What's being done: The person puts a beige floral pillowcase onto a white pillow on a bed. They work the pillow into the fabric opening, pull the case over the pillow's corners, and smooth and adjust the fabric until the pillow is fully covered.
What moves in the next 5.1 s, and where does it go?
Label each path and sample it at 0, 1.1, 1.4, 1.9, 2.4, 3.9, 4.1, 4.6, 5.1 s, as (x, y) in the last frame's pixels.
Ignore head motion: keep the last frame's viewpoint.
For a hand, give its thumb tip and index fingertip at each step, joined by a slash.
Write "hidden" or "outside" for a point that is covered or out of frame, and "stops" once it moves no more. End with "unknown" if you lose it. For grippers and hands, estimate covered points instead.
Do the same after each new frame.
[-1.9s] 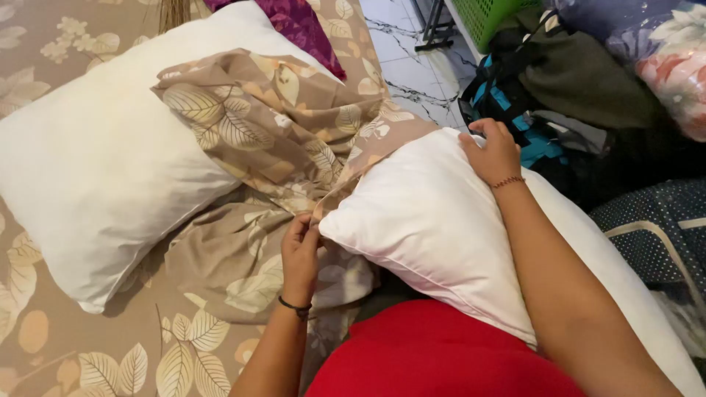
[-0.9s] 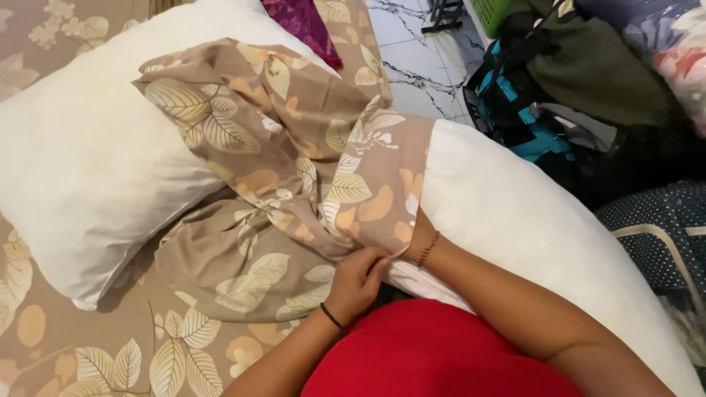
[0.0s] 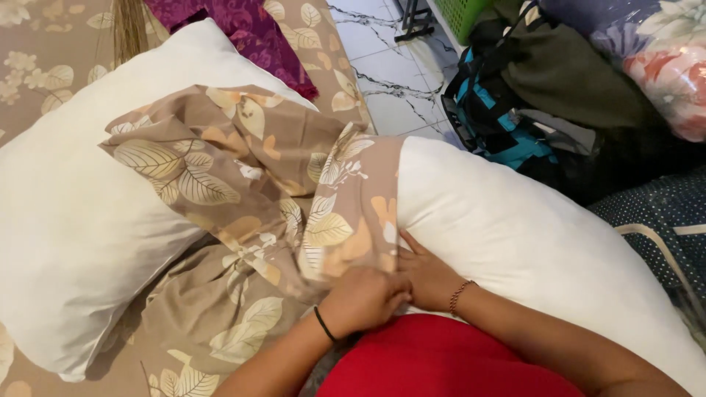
white pillow: (518, 243) (497, 254) (512, 258) (499, 225) (476, 249) (489, 248) (489, 256) stops
beige floral pillowcase: (276, 182) (283, 185) (278, 179) (246, 105) (222, 146) (270, 209) (269, 205) (270, 206) (245, 211)
left hand: (410, 292)/(404, 286) (416, 222)/(413, 223) (401, 235)/(399, 236) (311, 194)/(296, 185) (288, 201)/(284, 186) (414, 293)/(415, 277) (394, 277)/(394, 267) (203, 144)/(221, 134) (66, 222)/(81, 218)
right hand: (394, 289)/(375, 261) (503, 191)/(507, 194) (543, 172)/(540, 177) (537, 281)/(525, 278) (450, 341)/(454, 329) (360, 282)/(338, 235) (363, 281)/(343, 240) (362, 245)/(350, 232) (365, 240)/(369, 235)

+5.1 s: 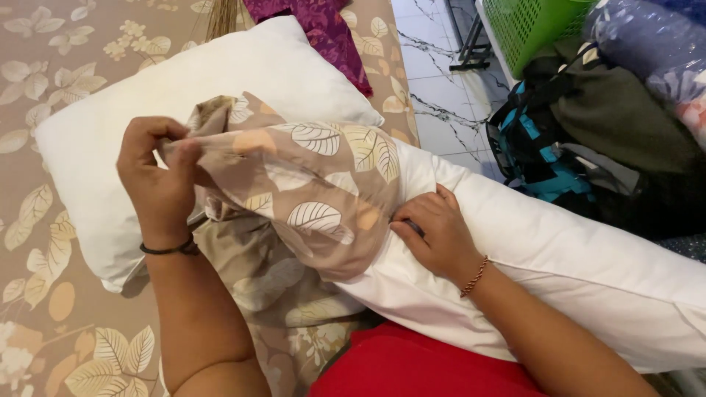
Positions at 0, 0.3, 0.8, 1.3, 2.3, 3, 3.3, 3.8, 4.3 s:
white pillow: (513, 259) (514, 263) (523, 264) (511, 258) (526, 264) (537, 267) (480, 172) (391, 148) (329, 190)
beige floral pillowcase: (292, 182) (315, 187) (291, 183) (263, 186) (296, 192) (292, 212) (191, 73) (208, 70) (208, 70)
left hand: (166, 145)/(171, 150) (322, 179)/(293, 121) (378, 176)/(378, 173) (359, 188)/(354, 180) (423, 215)/(429, 209) (427, 268)/(434, 250) (305, 143)/(309, 105) (328, 238)/(304, 216) (260, 210)/(226, 175)
right hand: (395, 227)/(400, 223) (395, 234)/(397, 205) (376, 280)/(371, 224) (362, 289)/(359, 234) (399, 293)/(404, 258) (608, 281)/(564, 273) (461, 262)/(456, 241) (482, 190)/(521, 166) (399, 305)/(393, 259)

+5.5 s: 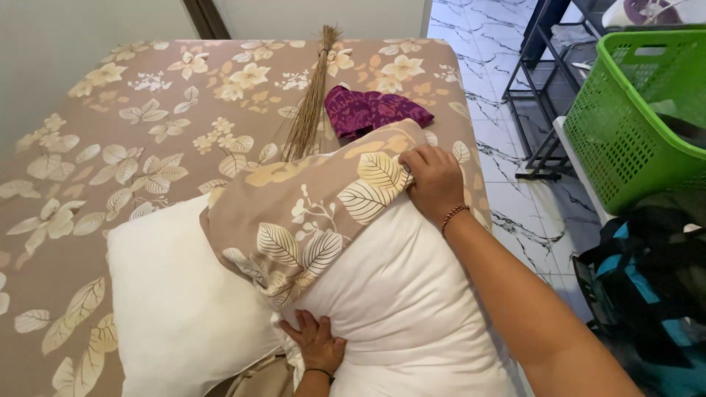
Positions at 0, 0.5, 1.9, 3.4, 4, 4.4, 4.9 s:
white pillow: (392, 292) (410, 334) (398, 326) outside outside outside outside
beige floral pillowcase: (309, 210) (352, 229) (349, 210) (349, 210) (416, 324) (405, 307) (397, 306)
left hand: (343, 336)/(326, 318) (343, 331)/(324, 306) (343, 322)/(325, 306) outside outside outside outside/(507, 388)
right hand: (408, 175)/(403, 163) (482, 278)/(467, 269) (440, 343)/(434, 331) outside outside outside outside

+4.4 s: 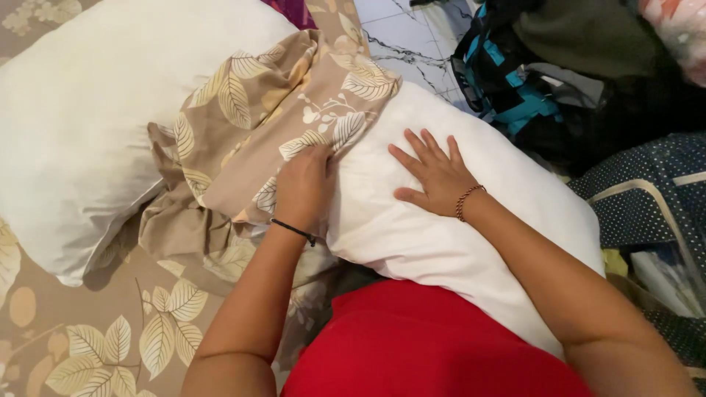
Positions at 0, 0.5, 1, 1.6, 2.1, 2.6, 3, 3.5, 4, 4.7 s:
white pillow: (441, 210) (441, 209) (442, 208) (453, 218) (468, 232) (460, 237) (437, 238) (447, 205) (444, 211) (452, 211)
beige floral pillowcase: (276, 132) (266, 131) (269, 129) (272, 133) (260, 155) (277, 156) (275, 160) (288, 138) stops
left hand: (334, 162)/(330, 152) (335, 167)/(317, 125) (340, 139)/(328, 144) (396, 124)/(392, 124) (411, 124)/(407, 120) (433, 143)/(428, 146) (402, 183)/(400, 160) (326, 206)/(324, 202) (357, 217)/(352, 214) (413, 141)/(399, 130)
right hand: (395, 195)/(392, 147) (391, 197)/(389, 149) (391, 198)/(389, 151) (392, 201)/(394, 155) (397, 216)/(397, 168) (395, 222)/(395, 178) (387, 212)/(390, 174) (373, 270)/(350, 217) (371, 261)/(360, 215) (373, 262)/(359, 214)

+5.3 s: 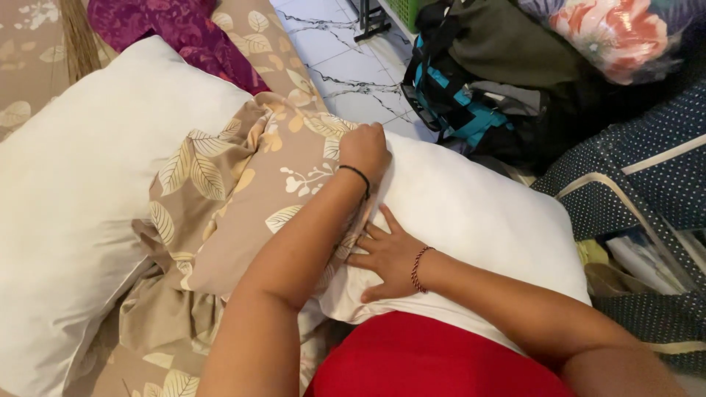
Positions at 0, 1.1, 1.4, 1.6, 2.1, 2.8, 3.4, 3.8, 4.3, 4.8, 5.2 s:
white pillow: (430, 232) (423, 235) (423, 233) (429, 221) (326, 162) (263, 219) (262, 205) (272, 219) (273, 210) (277, 221) (259, 218)
beige floral pillowcase: (259, 193) (276, 207) (279, 200) (268, 192) (71, 117) (71, 117) (97, 111) (129, 126) (158, 122) (167, 128) (179, 120)
left hand: (379, 146)/(375, 138) (359, 298)/(362, 282) (360, 316)/(346, 302) (357, 270)/(345, 253) (179, 199)/(172, 171) (219, 222)/(185, 198) (225, 231)/(201, 216) (223, 232)/(200, 216) (223, 231)/(200, 216) (215, 236)/(193, 219) (212, 231)/(184, 216)
right hand: (366, 301)/(345, 258) (519, 196)/(503, 212) (518, 203)/(514, 204) (537, 183)/(534, 176) (540, 145)/(528, 134) (384, 230)/(385, 223) (222, 149)/(192, 143) (251, 194)/(232, 186) (288, 119)/(280, 118) (284, 170)/(277, 152) (269, 208)/(250, 173)

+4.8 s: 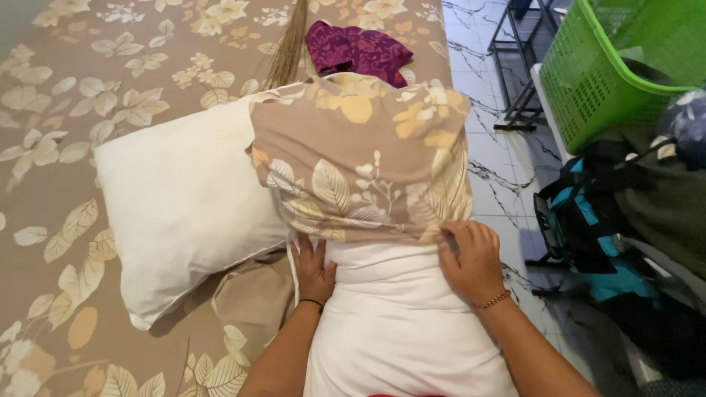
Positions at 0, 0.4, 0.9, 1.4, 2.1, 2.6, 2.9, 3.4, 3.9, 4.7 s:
white pillow: (392, 276) (389, 271) (392, 274) (386, 271) (399, 268) (402, 266) (396, 262) stops
left hand: (334, 260)/(322, 234) (341, 259)/(327, 234) (316, 217)/(319, 204) (326, 282)/(330, 271) (376, 241)/(376, 219) (372, 243)/(370, 222) (370, 243)/(369, 223) (368, 244)/(368, 224) (373, 243)/(371, 222) (375, 244)/(372, 224)
right hand: (444, 247)/(445, 227) (404, 268)/(404, 229) (409, 271)/(413, 231) (411, 270)/(415, 235) (448, 238)/(444, 212) (450, 232)/(440, 225) (469, 205)/(466, 188) (484, 235)/(476, 226) (432, 208)/(434, 175) (416, 207)/(409, 201)

